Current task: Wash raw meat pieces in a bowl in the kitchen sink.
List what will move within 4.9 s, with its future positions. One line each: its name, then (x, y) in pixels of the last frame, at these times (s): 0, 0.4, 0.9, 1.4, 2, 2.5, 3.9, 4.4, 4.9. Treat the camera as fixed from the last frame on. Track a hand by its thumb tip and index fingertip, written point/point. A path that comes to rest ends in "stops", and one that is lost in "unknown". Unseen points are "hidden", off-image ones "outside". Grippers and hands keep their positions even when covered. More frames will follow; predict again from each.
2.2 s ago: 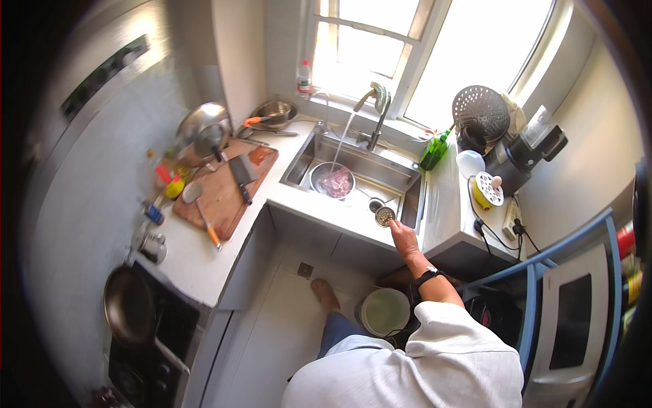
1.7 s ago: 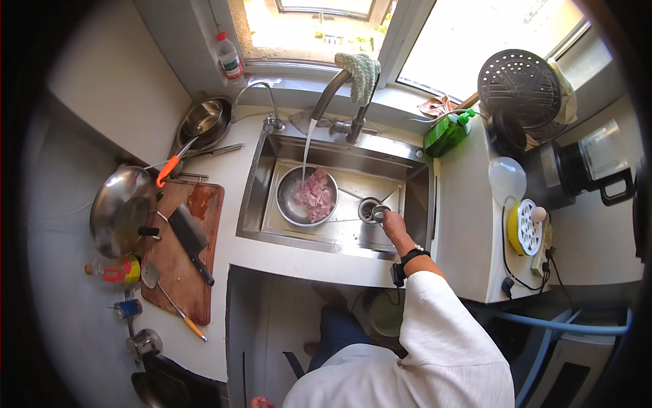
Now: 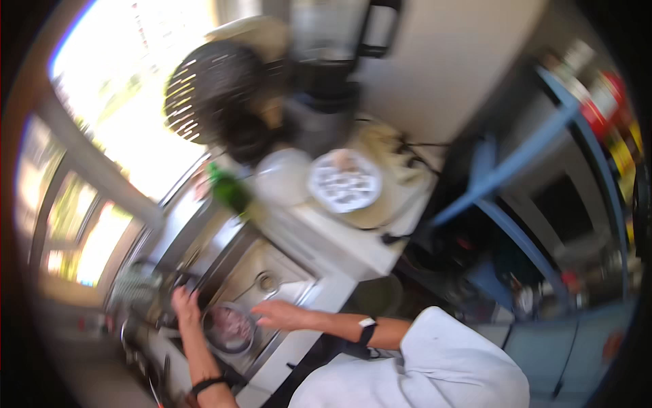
faucet handle: (183, 293) (186, 283) (189, 271) (193, 259) stops
left hand: (187, 284)/(187, 282) (194, 288)/(199, 287) (224, 300)/(232, 297) (248, 363)/(250, 357) (222, 355)/(223, 355) (235, 348)/(237, 349) (220, 333)/(215, 324) (217, 330)/(221, 328) (231, 339)/(231, 339)
right hand: (260, 324)/(252, 311) (285, 335)/(277, 318) (493, 321)/(495, 318) (523, 305)/(524, 301) (477, 341)/(477, 338) (427, 331)/(424, 322) (233, 323)/(221, 311) (227, 333)/(220, 322) (241, 332)/(241, 314)

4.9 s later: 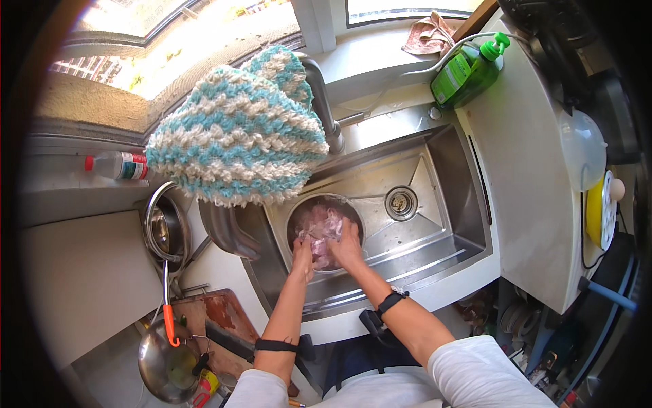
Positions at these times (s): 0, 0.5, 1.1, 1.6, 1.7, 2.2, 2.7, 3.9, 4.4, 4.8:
left hand: (308, 239)/(304, 235) (306, 235)/(304, 232) (317, 220)/(317, 216) (299, 239)/(290, 222) (307, 237)/(296, 223) (314, 228)/(315, 230) (313, 227)/(310, 205) (299, 247)/(297, 239) (300, 246)/(300, 229) (302, 244)/(304, 230)
right hand: (331, 241)/(344, 219) (320, 240)/(322, 219) (316, 237)/(320, 212) (335, 235)/(332, 215) (340, 235)/(340, 213) (326, 232)/(328, 222) (332, 228)/(336, 204) (330, 230)/(337, 202) (331, 225)/(342, 197) (337, 220)/(348, 195)

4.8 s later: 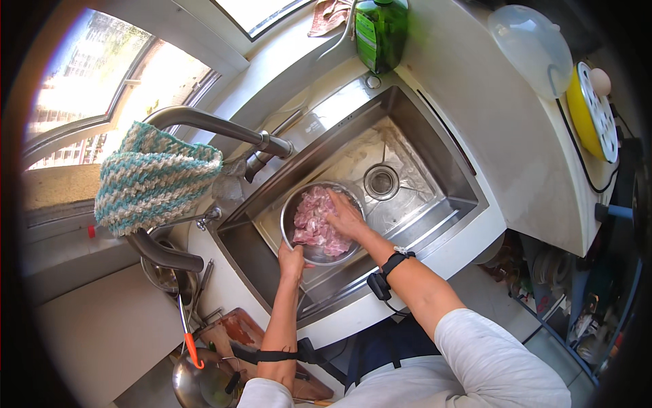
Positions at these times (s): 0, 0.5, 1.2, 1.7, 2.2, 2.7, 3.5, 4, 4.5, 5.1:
steel bowl: (322, 222) (320, 223) (323, 221) (351, 213) (361, 211) (333, 220) (344, 223) stops
raw meat pieces: (318, 220) (316, 222) (309, 219) (324, 207) (334, 205) (337, 218) (348, 219) stops
left hand: (300, 246)/(299, 233) (295, 244)/(294, 229) (290, 231)/(275, 203) (312, 221)/(299, 186) (325, 221)/(312, 186) (302, 240)/(300, 220) (269, 229)/(271, 225) (271, 264)/(266, 258) (321, 299)/(315, 289) (338, 318)/(337, 310)
right hand: (326, 216)/(331, 189) (324, 214)/(330, 188) (317, 212)/(328, 189) (334, 202)/(347, 178) (343, 199)/(353, 177) (353, 213)/(355, 190) (391, 277)/(385, 252) (567, 330)/(567, 329) (577, 317)/(583, 313) (578, 316)/(579, 313)

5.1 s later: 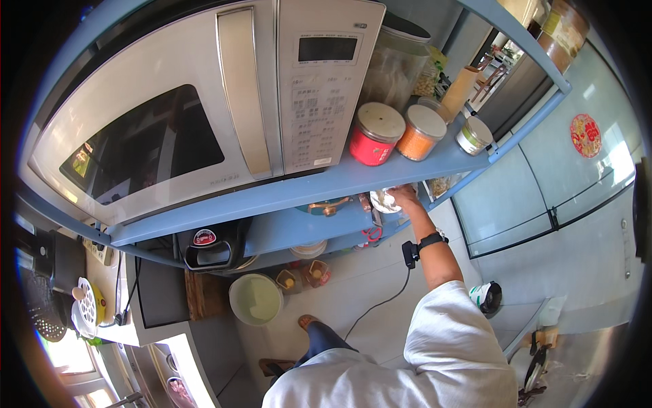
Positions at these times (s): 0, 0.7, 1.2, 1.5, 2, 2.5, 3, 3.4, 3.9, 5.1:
raw meat pieces: (180, 391) (180, 391) (180, 391) (180, 391) (180, 391) (180, 391) (191, 397) (193, 395) (193, 396) (184, 398)
handful of white powder: hidden (390, 195) (401, 199) (324, 264) (172, 382) (192, 386) hidden hidden hidden hidden
left hand: outside outside outside outside outside outside (200, 405)/(205, 402) (199, 398)/(201, 394) (193, 394)/(196, 393) (195, 398)/(194, 400)
right hand: (384, 193)/(386, 186) (386, 187)/(386, 183) (384, 204)/(383, 198) (320, 263)/(317, 260) (172, 384)/(173, 384) (186, 381)/(187, 381) (200, 390)/(184, 381) (197, 390)/(194, 381) (195, 394)/(188, 384) (187, 388)/(174, 386)

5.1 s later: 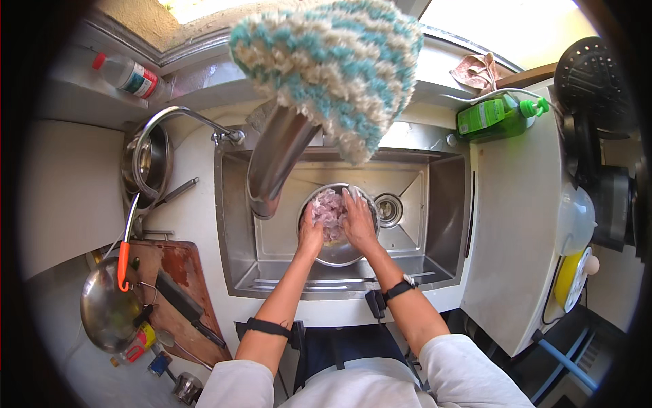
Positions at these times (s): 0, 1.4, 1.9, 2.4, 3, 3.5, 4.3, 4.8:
raw meat pieces: (330, 213) (335, 235) (336, 227) (332, 223) (332, 223) (336, 225) (333, 227) (326, 221)
left hand: (320, 217)/(308, 202) (328, 217)/(333, 212) (331, 222)/(334, 220) (315, 216)/(312, 207) (318, 219)/(318, 211) (325, 207)/(324, 198) (320, 231)/(311, 228) (322, 227)/(317, 215)
right hand: (345, 219)/(347, 192) (349, 230)/(348, 226) (337, 232)/(338, 226) (346, 220)/(348, 202) (349, 230)/(343, 212) (342, 227)/(351, 200) (337, 236)/(353, 219) (337, 226)/(340, 205)

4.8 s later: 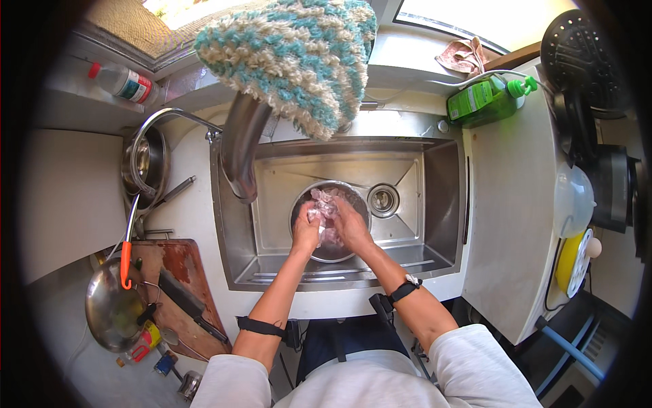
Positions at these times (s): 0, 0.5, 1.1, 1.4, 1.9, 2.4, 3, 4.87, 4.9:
left hand: (322, 219)/(317, 208) (316, 210)/(315, 207) (322, 218)/(308, 213) (326, 218)/(314, 203) (320, 201)/(308, 188) (312, 212)/(312, 208) (323, 210)/(323, 211) (319, 202)/(311, 195) (320, 202)/(313, 196)
right hand: (336, 217)/(338, 197) (330, 213)/(329, 216) (341, 225)/(350, 212) (332, 223)/(332, 219) (334, 201)/(343, 178) (331, 222)/(326, 207) (332, 216)/(335, 210) (329, 207)/(335, 190) (329, 207)/(333, 192)

